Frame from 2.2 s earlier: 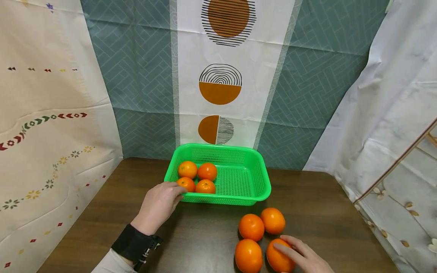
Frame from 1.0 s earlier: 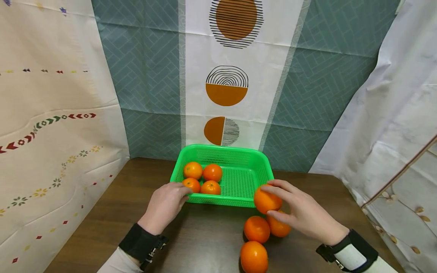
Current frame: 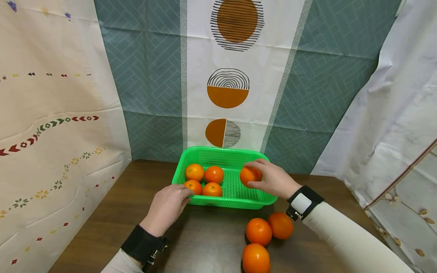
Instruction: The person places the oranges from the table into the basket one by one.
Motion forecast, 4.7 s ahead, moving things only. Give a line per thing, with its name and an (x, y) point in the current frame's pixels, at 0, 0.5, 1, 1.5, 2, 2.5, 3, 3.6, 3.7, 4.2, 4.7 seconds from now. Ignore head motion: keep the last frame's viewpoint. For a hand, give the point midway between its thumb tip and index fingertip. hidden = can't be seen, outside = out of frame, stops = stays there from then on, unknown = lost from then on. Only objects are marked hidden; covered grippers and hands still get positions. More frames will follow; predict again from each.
orange: (251, 176) (245, 173) (242, 175) (240, 176) (237, 176) (235, 177) stops
right hand: (244, 176) (238, 173) (235, 175) (233, 175) (230, 175) (228, 174) (227, 175) (229, 175) (229, 175) (235, 176) (244, 184)

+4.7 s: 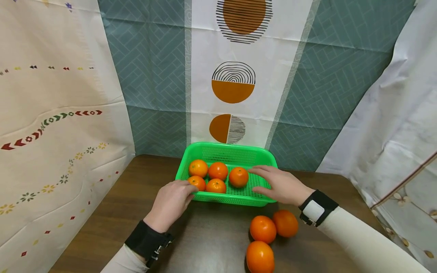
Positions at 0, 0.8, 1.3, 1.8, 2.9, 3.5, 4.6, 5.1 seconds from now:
orange: (285, 224) (285, 224) (285, 224) (285, 224) (285, 222) (290, 220) (272, 179) (266, 175)
right hand: (249, 182) (270, 201) (282, 217) (280, 223) (276, 226) (283, 224) (264, 181) (258, 176)

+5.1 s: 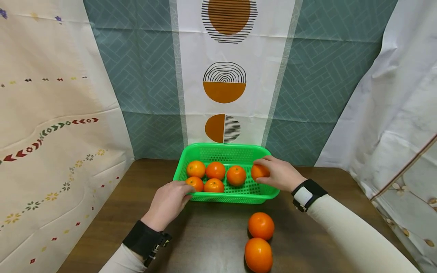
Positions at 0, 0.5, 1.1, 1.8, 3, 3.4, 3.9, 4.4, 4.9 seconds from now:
right hand: (253, 174) (251, 175) (249, 176) (247, 177) (248, 176) (253, 173) (258, 180) (258, 197) (257, 222)

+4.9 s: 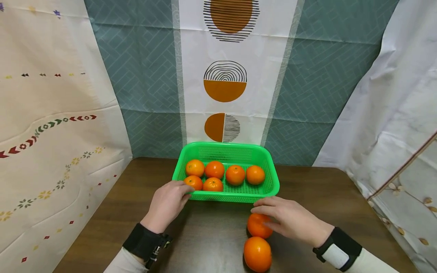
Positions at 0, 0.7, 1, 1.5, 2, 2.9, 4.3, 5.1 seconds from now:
orange: (260, 226) (260, 226) (260, 225) (265, 222) (265, 222) (266, 217) (244, 176) (238, 180)
right hand: (257, 221) (251, 228) (252, 229) (257, 225) (257, 225) (259, 223) (236, 177) (230, 180)

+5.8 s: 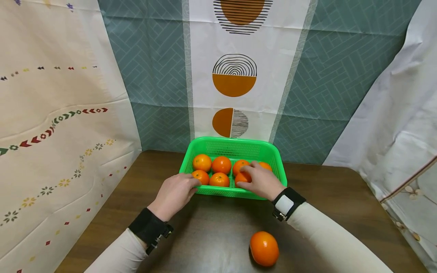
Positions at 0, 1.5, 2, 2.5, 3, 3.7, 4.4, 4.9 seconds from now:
right hand: (237, 178) (232, 180) (232, 178) (232, 177) (236, 174) (241, 179) (245, 189) (249, 205)

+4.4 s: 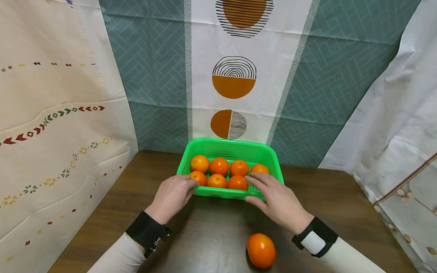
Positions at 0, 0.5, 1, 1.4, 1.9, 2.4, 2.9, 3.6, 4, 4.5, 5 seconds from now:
right hand: (244, 190) (248, 206) (249, 223) (249, 233) (248, 248) (249, 255) (250, 258) (251, 256) (251, 255) stops

